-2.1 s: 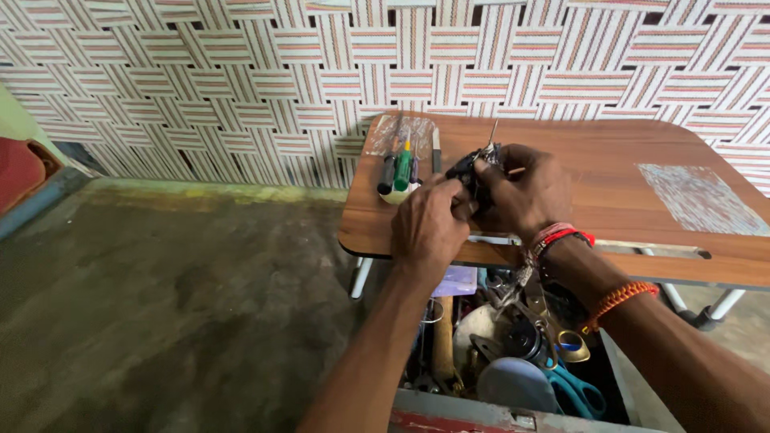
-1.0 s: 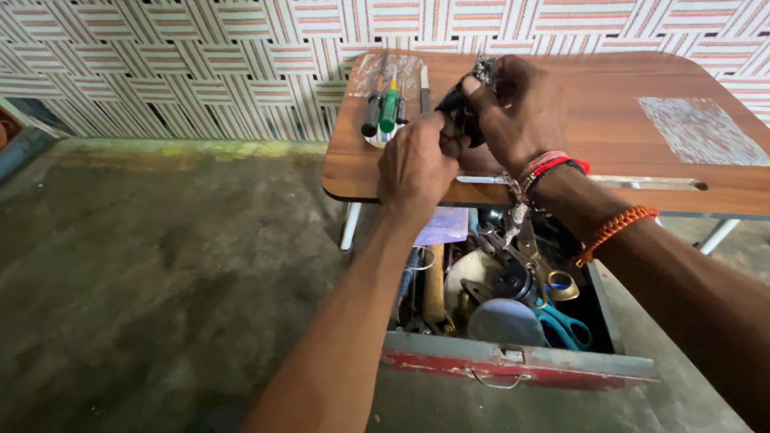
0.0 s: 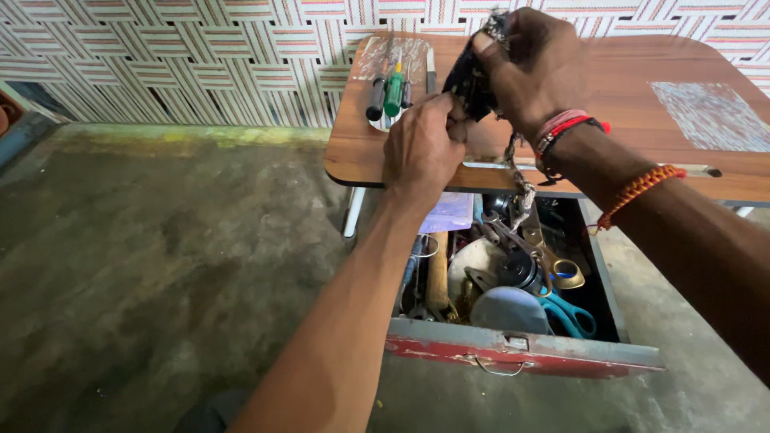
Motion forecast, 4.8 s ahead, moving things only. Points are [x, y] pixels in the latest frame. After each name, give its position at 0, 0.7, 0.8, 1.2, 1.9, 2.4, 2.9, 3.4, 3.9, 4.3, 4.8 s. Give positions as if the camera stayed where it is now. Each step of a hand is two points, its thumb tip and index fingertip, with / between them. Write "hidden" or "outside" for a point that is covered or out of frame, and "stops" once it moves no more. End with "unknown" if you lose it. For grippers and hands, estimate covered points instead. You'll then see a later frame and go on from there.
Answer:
black patterned rag: [475, 76] [473, 97] [469, 94] [472, 105] [468, 81] [471, 92] [472, 101] [473, 94] [486, 106] [489, 104] [464, 132]
thin metal needle file: [472, 87] [472, 70] [477, 67] [474, 73] [467, 81] [469, 84] [473, 69] [473, 66] [486, 82] [486, 83] [488, 72]
left hand: [455, 125]/[454, 115] [452, 123]/[451, 115] [449, 128]/[452, 119] [455, 123]/[450, 116] [448, 127]/[450, 119] [446, 129]/[450, 118] [451, 125]/[450, 117] [449, 124]/[451, 112] [451, 116]/[450, 116] [444, 114]/[449, 116] [449, 102]/[447, 106]
right hand: [483, 41]/[495, 50] [462, 98]/[481, 102] [469, 77]/[481, 81] [465, 93]/[480, 98] [480, 53]/[491, 58] [476, 67]/[490, 71] [466, 81]/[486, 78] [464, 97]/[478, 97] [496, 66]/[491, 75] [511, 61]/[502, 73] [457, 98]/[451, 102]

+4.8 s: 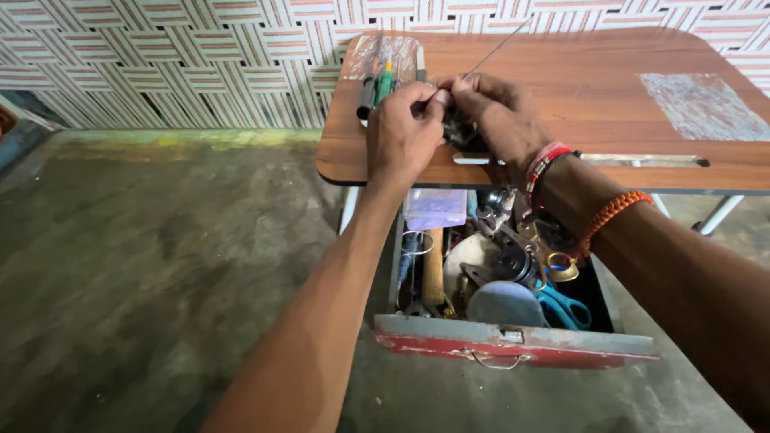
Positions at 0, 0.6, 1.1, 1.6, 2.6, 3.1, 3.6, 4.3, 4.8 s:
black patterned rag: [458, 124] [423, 110] [411, 96] [416, 105] [413, 102] [413, 102] [420, 105] [430, 82] [422, 62]
thin metal needle file: [481, 63] [425, 77] [417, 92] [420, 98] [415, 94] [414, 96] [416, 86] [430, 70] [452, 33]
left hand: [443, 94]/[441, 98] [424, 81]/[422, 94] [395, 63]/[400, 67] [409, 66]/[407, 94] [404, 60]/[397, 66] [399, 65]/[401, 80] [407, 62]/[390, 82] [420, 12]/[403, 44] outside
right hand: [451, 90]/[445, 95] [437, 108]/[438, 116] [441, 123]/[442, 133] [449, 127]/[444, 132] [441, 116]/[445, 131] [436, 121]/[441, 136] [438, 109]/[441, 125] [457, 84]/[448, 91] [468, 46]/[469, 66]

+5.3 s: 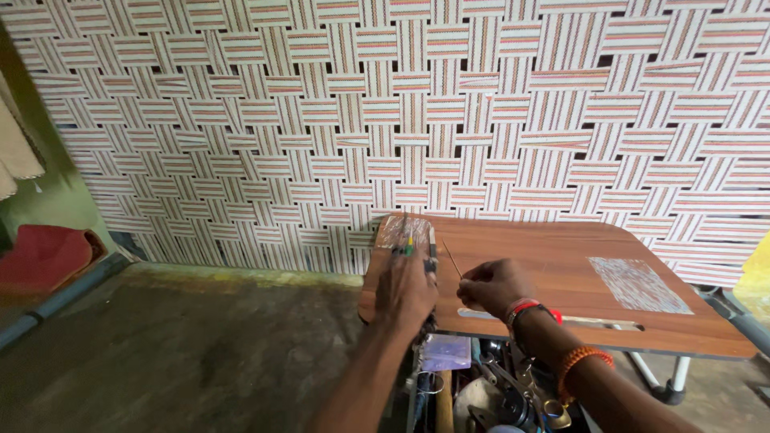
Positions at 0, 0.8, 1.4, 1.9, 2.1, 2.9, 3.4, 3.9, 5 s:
black patterned rag: [428, 315] [426, 304] [427, 304] [426, 304] [426, 305] [427, 305] [427, 305] [426, 305] [404, 311]
thin metal needle file: [454, 261] [425, 259] [426, 254] [424, 253] [424, 253] [423, 248] [424, 248] [423, 249] hidden
left hand: [433, 274]/[423, 257] [416, 265]/[411, 268] [418, 269]/[412, 274] [416, 268]/[410, 272] [417, 268]/[410, 272] [417, 266]/[411, 270] [415, 267]/[411, 273] [415, 266]/[411, 272] [402, 266]/[395, 245]
right hand: [462, 280]/[464, 283] [438, 247]/[442, 258] [432, 276]/[429, 268] [429, 272]/[429, 264] [428, 271]/[428, 265] [423, 263]/[428, 258] [422, 266]/[427, 260] [422, 266]/[427, 259] [405, 261]/[410, 239]

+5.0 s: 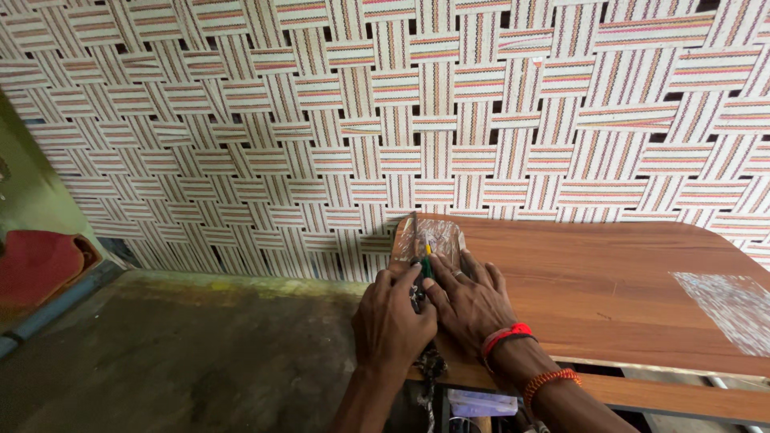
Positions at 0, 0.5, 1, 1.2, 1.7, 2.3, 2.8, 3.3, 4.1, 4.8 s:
right hand: [429, 286]/[434, 253] [424, 276]/[429, 246] [430, 281]/[432, 256] [440, 279]/[437, 259] [443, 286]/[439, 263] [439, 286]/[434, 256] [450, 282]/[446, 254] [442, 285]/[440, 253] [441, 289]/[442, 247] [449, 286]/[457, 264]

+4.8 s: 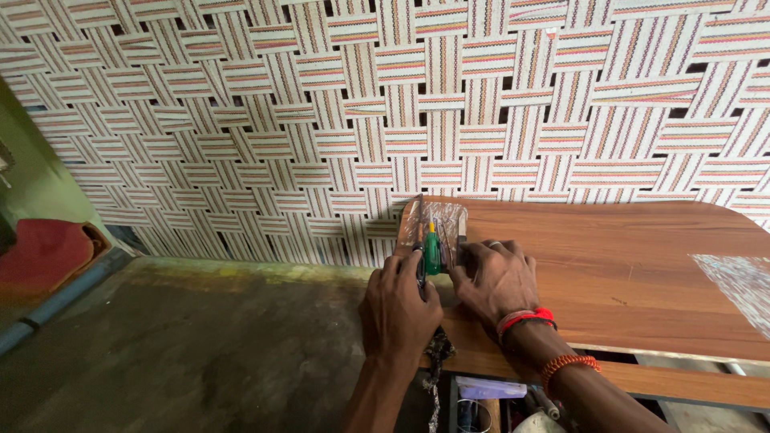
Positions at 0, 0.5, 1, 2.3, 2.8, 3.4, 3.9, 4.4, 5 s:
black patterned rag: [439, 348] [438, 347] [435, 346] outside outside outside outside outside outside
small silver wrench: hidden hidden hidden hidden hidden [618, 432] [647, 423] outside outside
left hand: [426, 284]/[414, 254] [427, 285]/[414, 254] [445, 280]/[406, 248] outside outside/[528, 411] [562, 422]/[590, 398] outside/[623, 425] outside outside
right hand: [458, 271]/[466, 249] [457, 270]/[459, 252] [477, 258]/[479, 237] outside outside outside outside outside outside

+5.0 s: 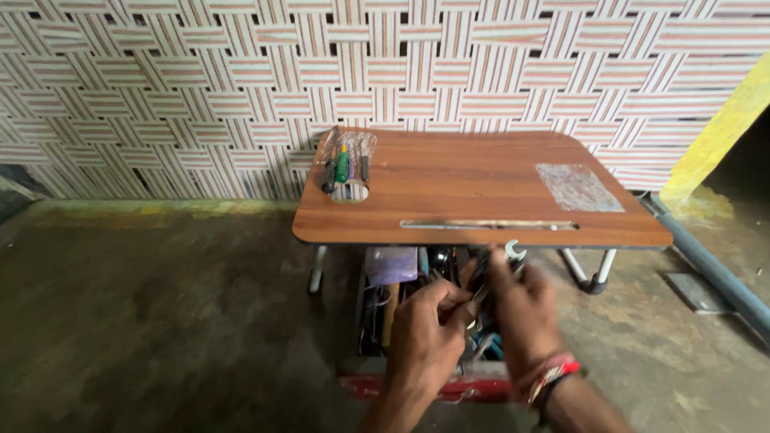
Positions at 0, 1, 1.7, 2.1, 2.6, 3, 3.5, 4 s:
black patterned rag: [485, 301] [449, 354] [460, 338] [446, 344] [447, 374] [447, 401] [465, 320] [467, 330]
small silver wrench: [491, 279] [430, 322] [429, 321] [422, 316] [429, 303] [435, 293] [464, 354] [459, 336]
left hand: [471, 305]/[467, 305] [426, 312]/[421, 313] [421, 311]/[420, 304] [408, 303]/[415, 298] [413, 306]/[441, 298] [431, 310]/[452, 301] [463, 337]/[476, 327] [459, 329]/[469, 311]
right hand: [491, 255]/[478, 266] [435, 343]/[443, 322] [450, 316]/[470, 319] [433, 334]/[455, 339] [419, 320]/[431, 279] [444, 315]/[449, 267] [470, 288]/[473, 269] [475, 289]/[468, 274]

